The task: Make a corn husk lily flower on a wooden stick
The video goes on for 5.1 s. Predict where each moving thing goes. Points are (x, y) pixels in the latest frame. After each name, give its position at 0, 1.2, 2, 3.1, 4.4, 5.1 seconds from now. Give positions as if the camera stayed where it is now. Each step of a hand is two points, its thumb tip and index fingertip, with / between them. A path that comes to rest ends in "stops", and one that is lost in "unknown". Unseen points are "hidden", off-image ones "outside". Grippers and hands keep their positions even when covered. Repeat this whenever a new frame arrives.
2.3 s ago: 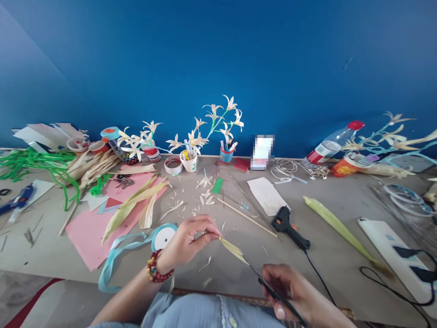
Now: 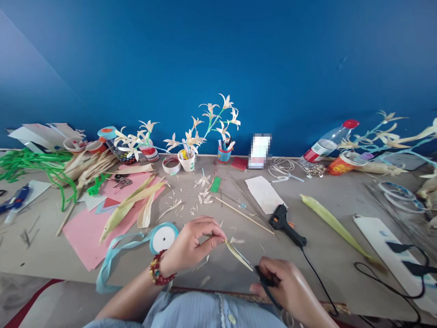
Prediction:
black-handled scissors: (261, 276) (244, 267) stops
small corn husk petal: (238, 254) (206, 229) (212, 234) (189, 222) (226, 211) (228, 216)
left hand: (222, 237)/(224, 244) (189, 229)/(190, 232) (196, 232)/(196, 235) (195, 207)/(194, 212) (211, 216)/(210, 219) (215, 224)/(214, 232)
right hand: (249, 285)/(274, 282) (261, 242)/(263, 244) (230, 197)/(230, 192) unknown

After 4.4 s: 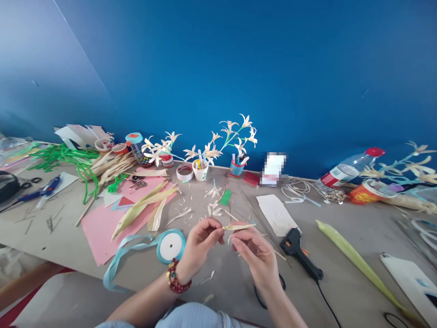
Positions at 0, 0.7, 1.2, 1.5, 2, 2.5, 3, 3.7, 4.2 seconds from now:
small corn husk petal: (238, 226) (240, 231) (237, 224) (237, 223) (236, 222) (234, 221) (239, 229) (228, 261) (228, 265)
thin wire: (234, 233) (229, 239) (226, 239) (225, 239) (225, 239) (223, 240) (225, 246) hidden hidden
left hand: (223, 229)/(221, 232) (226, 237)/(224, 246) (222, 231)/(220, 235) (222, 231)/(220, 235) (222, 232)/(221, 235) (222, 235)/(222, 240) (226, 239)/(225, 246) (230, 244)/(226, 252) (232, 245)/(230, 253)
right hand: (236, 239)/(234, 243) (236, 238)/(236, 240) (228, 249)/(226, 256) (226, 246)/(225, 254) (226, 245)/(227, 257) (226, 245)/(226, 256) (228, 245)/(230, 247) (238, 250)/(227, 247) (241, 255)/(226, 254)

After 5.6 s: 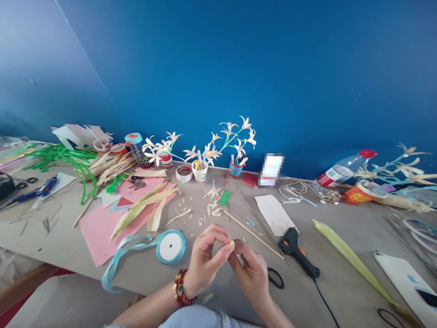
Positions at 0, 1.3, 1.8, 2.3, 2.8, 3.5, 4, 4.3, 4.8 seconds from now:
small corn husk petal: (231, 246) (231, 241) (227, 242) (226, 236) (227, 234) (224, 232) (218, 235) (225, 237) (229, 250)
left hand: (230, 245)/(230, 248) (226, 241)/(227, 245) (219, 237)/(225, 242) (220, 237)/(224, 238) (221, 235)/(225, 239) (223, 228)/(221, 235) (219, 234)/(219, 238) (222, 237)/(221, 243) (225, 248)/(220, 255)
right hand: (230, 251)/(227, 257) (232, 245)/(232, 241) (230, 239)/(228, 242) (232, 237)/(230, 242) (233, 235)/(232, 240) (226, 242)/(228, 247) (249, 241)/(238, 227) (232, 238)/(230, 240) (235, 250)/(238, 261)

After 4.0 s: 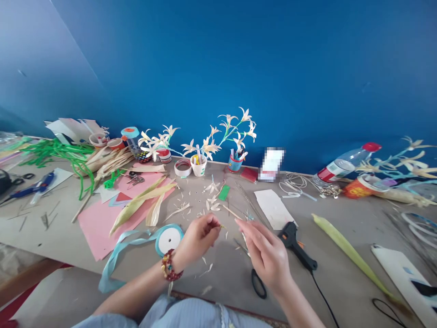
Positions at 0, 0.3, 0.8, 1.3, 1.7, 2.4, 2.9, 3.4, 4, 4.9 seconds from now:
small corn husk petal: (217, 230) (224, 232) (227, 245) (228, 241) (230, 240) (222, 222) (224, 229) (222, 238) stops
left hand: (218, 229)/(218, 232) (221, 232)/(219, 238) (223, 243)/(218, 250) (222, 240)/(221, 244) (220, 237)/(227, 238) (222, 225)/(222, 228) stops
right hand: (248, 236)/(237, 223) (231, 233)/(228, 235) (234, 245)/(237, 255) (234, 242)/(237, 253) (234, 237)/(234, 249) (232, 241)/(231, 240) (233, 240)/(232, 242) stops

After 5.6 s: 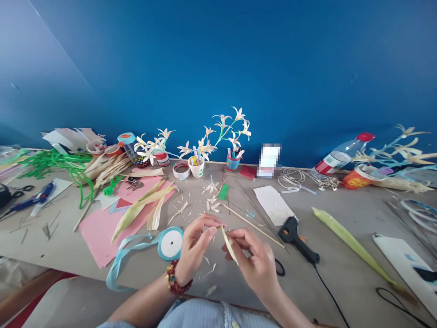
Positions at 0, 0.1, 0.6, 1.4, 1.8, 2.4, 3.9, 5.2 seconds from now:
small corn husk petal: (229, 245) (230, 246) (235, 246) (236, 251) (229, 248) (232, 245) (234, 251) (224, 285)
left hand: (216, 227)/(222, 228) (218, 228)/(221, 228) (225, 230)/(228, 227) (229, 236)/(228, 237) (222, 230)/(224, 233) (226, 234)/(228, 239) (235, 255)/(233, 258) (234, 275)/(232, 281)
right hand: (231, 239)/(228, 240) (231, 240)/(227, 241) (234, 243)/(228, 237) (234, 244)/(231, 240) (232, 246)/(228, 253) (239, 241)/(237, 245) (236, 247)/(236, 255) (241, 277)/(233, 269)

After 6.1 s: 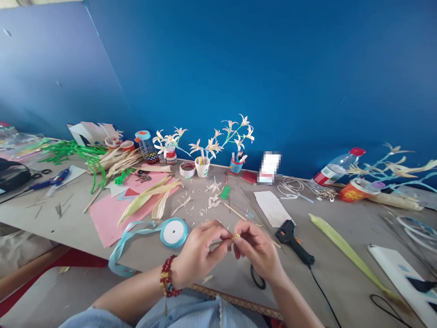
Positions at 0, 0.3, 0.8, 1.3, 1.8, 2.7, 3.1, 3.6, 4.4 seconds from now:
small corn husk petal: (235, 237) (236, 242) (233, 233) (234, 231) (230, 227) (215, 227) (219, 229) (219, 216) (217, 219)
black hot glue gun: (292, 241) (292, 241) (292, 241) (292, 241) (292, 241) (289, 234) (292, 241) (316, 229) (257, 232)
left hand: (228, 241)/(230, 250) (235, 244)/(233, 256) (227, 236)/(229, 241) (231, 233)/(231, 245) (228, 228)/(229, 233) (218, 219)/(217, 231) (224, 223)/(219, 235) (223, 212)/(219, 221) (221, 212)/(220, 221)
right hand: (235, 236)/(236, 240) (237, 244)/(236, 242) (235, 232)/(235, 236) (233, 232)/(231, 229) (235, 224)/(235, 228) (281, 236)/(280, 230) (297, 249)/(297, 241) (313, 231)/(296, 232) (251, 233)/(247, 251)

